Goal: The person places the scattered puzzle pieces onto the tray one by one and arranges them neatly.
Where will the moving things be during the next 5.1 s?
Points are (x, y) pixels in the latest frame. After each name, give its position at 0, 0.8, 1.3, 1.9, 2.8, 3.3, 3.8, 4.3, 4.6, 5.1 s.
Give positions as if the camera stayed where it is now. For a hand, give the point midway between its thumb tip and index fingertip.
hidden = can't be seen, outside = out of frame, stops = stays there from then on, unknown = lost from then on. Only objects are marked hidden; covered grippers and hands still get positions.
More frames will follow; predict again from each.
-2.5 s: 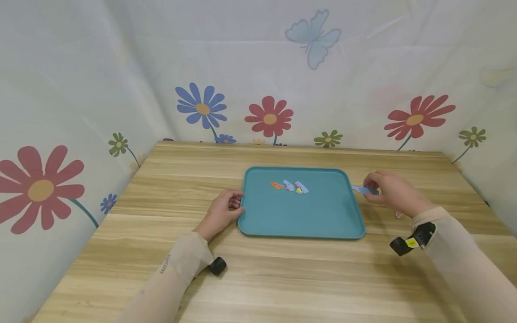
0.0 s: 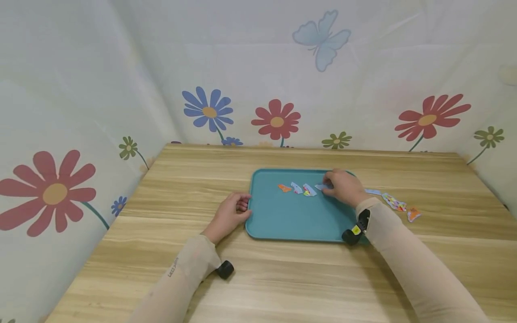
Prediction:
right hand: (317, 186) (330, 182) (349, 182) (372, 187) (384, 196) (385, 200) (384, 202) (384, 202) (385, 201) (387, 196)

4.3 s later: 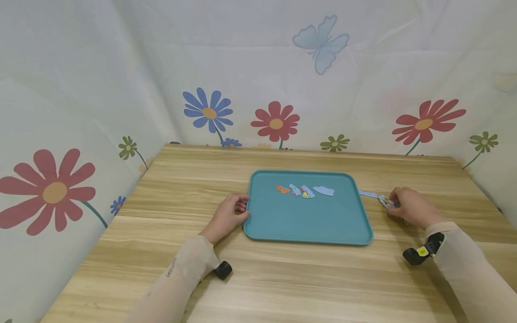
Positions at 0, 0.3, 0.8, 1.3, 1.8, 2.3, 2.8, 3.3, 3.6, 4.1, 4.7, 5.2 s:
large multicolored puzzle piece: (388, 202) (389, 201) (392, 196) (385, 189) (366, 190) (341, 192) (321, 195) (304, 201) (295, 205) (287, 210) stops
right hand: (380, 204) (382, 203) (383, 198) (375, 192) (357, 192) (332, 194) (314, 196) (299, 203) (291, 206) (284, 210) (282, 211) (283, 207)

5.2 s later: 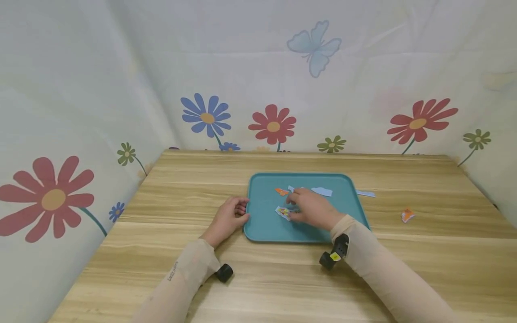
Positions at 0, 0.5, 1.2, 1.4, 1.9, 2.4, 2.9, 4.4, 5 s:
right hand: (282, 209) (293, 200) (320, 194) (329, 195) (349, 195) (366, 201) (381, 208) (397, 214) (398, 214)

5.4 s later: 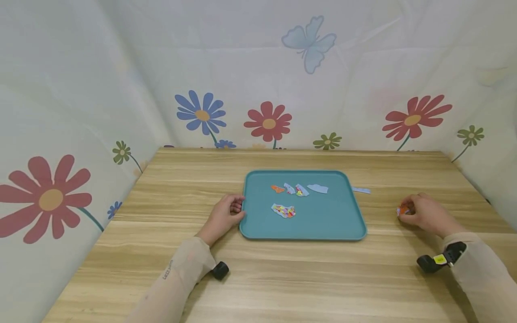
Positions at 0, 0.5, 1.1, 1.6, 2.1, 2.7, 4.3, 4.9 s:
orange triangular puzzle piece: (402, 209) (403, 208) (404, 202) (393, 196) (372, 197) (344, 202) (303, 211) (302, 213)
right hand: (391, 211) (392, 211) (392, 203) (383, 199) (363, 200) (336, 202) (296, 212) (295, 213)

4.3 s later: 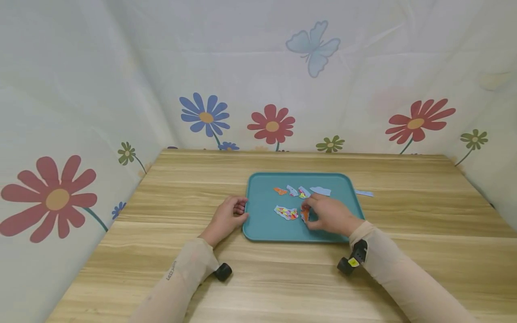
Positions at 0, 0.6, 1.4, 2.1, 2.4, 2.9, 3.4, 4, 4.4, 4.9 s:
right hand: (299, 214) (298, 215) (310, 197) (334, 187) (343, 184) (351, 186) (356, 190) (357, 194) stops

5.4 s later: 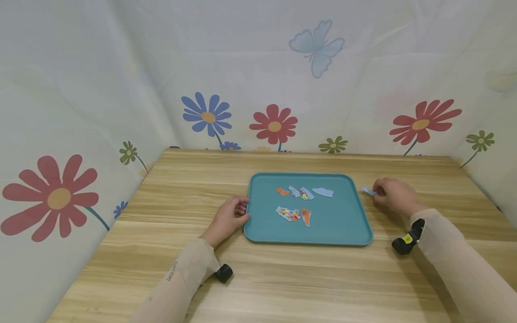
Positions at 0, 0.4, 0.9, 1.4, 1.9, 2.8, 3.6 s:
narrow light blue puzzle piece: (369, 191) (371, 189) (361, 194) (347, 204) (332, 211) (321, 216) hidden
right hand: (366, 195) (366, 192) (357, 197) (344, 206) (330, 212) (320, 216) unknown

